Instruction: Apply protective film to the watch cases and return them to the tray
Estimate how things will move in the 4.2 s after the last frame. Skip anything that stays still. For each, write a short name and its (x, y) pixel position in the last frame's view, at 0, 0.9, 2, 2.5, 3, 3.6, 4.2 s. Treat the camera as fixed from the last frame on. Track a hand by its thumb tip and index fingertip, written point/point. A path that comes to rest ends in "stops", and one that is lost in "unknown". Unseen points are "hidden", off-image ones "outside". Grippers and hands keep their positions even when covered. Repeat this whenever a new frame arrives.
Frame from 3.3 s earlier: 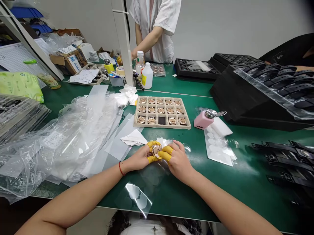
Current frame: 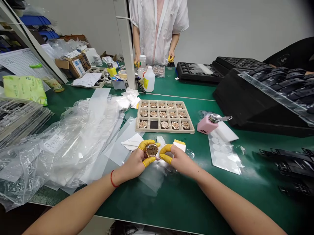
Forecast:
rose gold watch case: (151, 150) (154, 156) (157, 153) (156, 154) (157, 155) (157, 155) hidden
clear sheet of round protective films: (156, 173) (152, 194) stops
white pad with yellow edge: (180, 145) (180, 145) (179, 147) (162, 150) (164, 151) (172, 142) hidden
left hand: (156, 158)/(155, 144) (160, 165)/(160, 149) (162, 162)/(160, 149) (162, 161)/(161, 149) (163, 162)/(164, 151) (162, 163)/(162, 146) (157, 157)/(158, 148)
right hand: (161, 155)/(160, 158) (159, 155)/(161, 157) (177, 148)/(179, 150) (164, 151)/(159, 150) (163, 162)/(158, 163) (168, 146)/(165, 140) (144, 122)/(144, 124)

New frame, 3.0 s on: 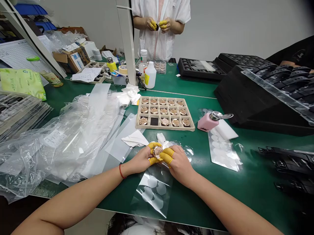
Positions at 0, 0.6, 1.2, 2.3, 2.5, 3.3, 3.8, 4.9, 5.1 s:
rose gold watch case: (158, 151) (159, 150) hidden (155, 122) stops
rose gold watch case: (143, 121) (143, 121) (141, 119) (153, 148) (152, 149) (144, 138) (149, 143) (154, 151) (153, 151)
clear sheet of round protective films: (155, 189) (155, 189) (155, 189) (155, 189) (155, 189) (154, 165) (148, 182) stops
small white wiping cloth: (161, 138) (161, 138) (161, 138) (163, 137) (153, 147) (155, 139) stops
white pad with yellow edge: (165, 148) (172, 139) hidden (178, 141) stops
left hand: (163, 158)/(164, 147) (163, 159)/(162, 143) (157, 153)/(158, 144) (160, 156)/(158, 141) (160, 159)/(159, 146) (152, 145)/(145, 132) (154, 150)/(151, 137) (159, 159)/(157, 144) (159, 159)/(157, 144)
right hand: (163, 158)/(158, 159) (168, 142)/(166, 136) (144, 119)/(144, 121) (163, 143)/(163, 144) (155, 151)/(152, 153) (161, 148)/(159, 141) (166, 147)/(164, 149) (157, 147)/(160, 151) (157, 147)/(159, 151)

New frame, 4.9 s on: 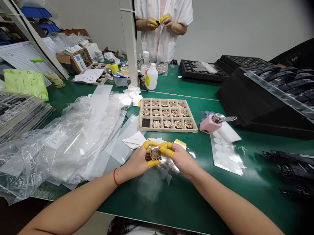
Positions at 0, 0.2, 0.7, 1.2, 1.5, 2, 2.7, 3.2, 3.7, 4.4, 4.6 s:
rose gold watch case: (156, 153) (155, 154) (155, 152) (157, 153) (156, 152) (158, 152) (157, 151) (145, 121) stops
rose gold watch case: (146, 112) (146, 112) (146, 112) (146, 112) (146, 112) (146, 112) (146, 112) (146, 112) (146, 112) (154, 153) (153, 147)
white pad with yellow edge: (181, 144) (181, 144) (177, 146) (162, 153) (161, 151) (168, 146) (174, 147) (173, 147) (172, 148) hidden hidden
left hand: (161, 162)/(159, 147) (162, 162)/(159, 147) (161, 160)/(158, 146) (164, 161)/(162, 147) (164, 159)/(162, 147) (165, 161)/(164, 147) (163, 161)/(162, 147) (158, 155)/(158, 144) (159, 155)/(161, 148) (161, 160)/(160, 143) (158, 155)/(157, 140)
right hand: (160, 149)/(162, 154) (159, 149)/(161, 154) (172, 147)/(171, 143) (167, 156)/(163, 155) (163, 155)/(161, 153) (169, 145)/(164, 145) (176, 145)/(173, 140) (147, 115)/(146, 115) (143, 110)/(144, 107) (157, 145)/(161, 149) (161, 141)/(159, 142)

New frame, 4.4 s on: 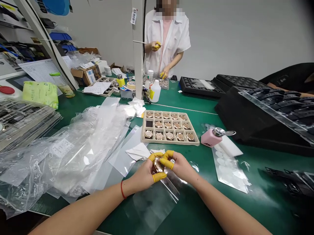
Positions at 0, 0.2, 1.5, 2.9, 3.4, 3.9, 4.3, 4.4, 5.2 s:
rose gold watch case: (158, 164) (157, 159) (155, 157) (159, 162) (159, 165) (160, 165) (161, 165) (161, 164) (149, 124)
clear sheet of round protective films: (153, 202) (153, 202) (159, 185) (153, 201) stops
small white wiping cloth: (157, 151) (163, 152) (162, 148) stops
white pad with yellow edge: hidden hidden hidden (179, 158) (165, 160) (165, 161) (177, 161) (178, 156) (176, 157)
left hand: (166, 172)/(164, 154) (163, 167)/(161, 151) (160, 164)/(159, 149) (167, 171)/(164, 155) (167, 172)/(166, 160) (168, 173)/(169, 160) (168, 175)/(167, 159) (167, 174)/(167, 158) (160, 164)/(161, 153)
right hand: (161, 157)/(165, 161) (164, 153)/(163, 153) (165, 160)/(166, 164) (179, 159)/(181, 158) (166, 165)/(162, 164) (169, 169)/(162, 169) (179, 159)/(177, 153) (179, 156)/(177, 150) (157, 122)/(158, 123)

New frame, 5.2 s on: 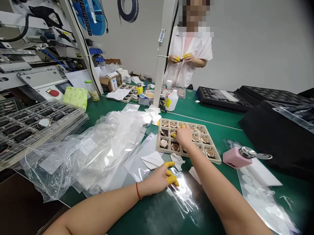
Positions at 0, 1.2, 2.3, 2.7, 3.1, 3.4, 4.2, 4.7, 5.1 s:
rose gold watch case: (174, 134) (179, 177) (175, 173) (169, 162) (172, 167) (173, 171) (178, 179) (177, 178) (176, 176)
clear sheet of round protective films: (167, 212) (167, 212) (167, 212) (178, 196) (172, 215) stops
small white wiping cloth: (177, 161) (177, 159) (183, 165) (185, 164) stops
left hand: (177, 179)/(177, 166) (183, 188)/(184, 169) (180, 182)/(179, 165) (176, 170)/(170, 154) (177, 177)/(175, 160) (177, 180)/(176, 162) (183, 190)/(184, 171) (183, 189)/(184, 171) (183, 190)/(181, 170)
right hand: (173, 133)/(174, 133) (181, 161)/(177, 157) (186, 173)/(181, 169) (186, 181)/(181, 169) (187, 179)/(182, 172) (189, 181)/(189, 185) (184, 176)/(183, 181) (184, 176)/(183, 179) (196, 175)/(198, 174)

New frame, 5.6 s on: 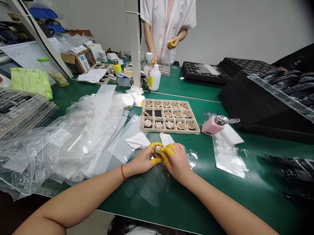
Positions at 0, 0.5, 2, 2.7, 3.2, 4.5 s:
rose gold watch case: (158, 152) (159, 154) hidden (157, 113) stops
rose gold watch case: (168, 114) (168, 114) hidden (168, 114) (157, 146) (156, 148)
small white wiping cloth: (166, 138) (166, 138) (166, 138) (166, 138) (166, 138) (157, 146)
white pad with yellow edge: (162, 151) (165, 150) (180, 148) stops
left hand: (164, 159)/(165, 147) (165, 161)/(166, 148) (156, 144)/(151, 133) (157, 145)/(155, 135) (158, 147)/(159, 143) (161, 158)/(162, 146)
right hand: (164, 154)/(160, 154) (169, 150)/(161, 148) (150, 111)/(149, 110) (167, 115)/(169, 113) (158, 150)/(154, 130) (160, 152)/(156, 153)

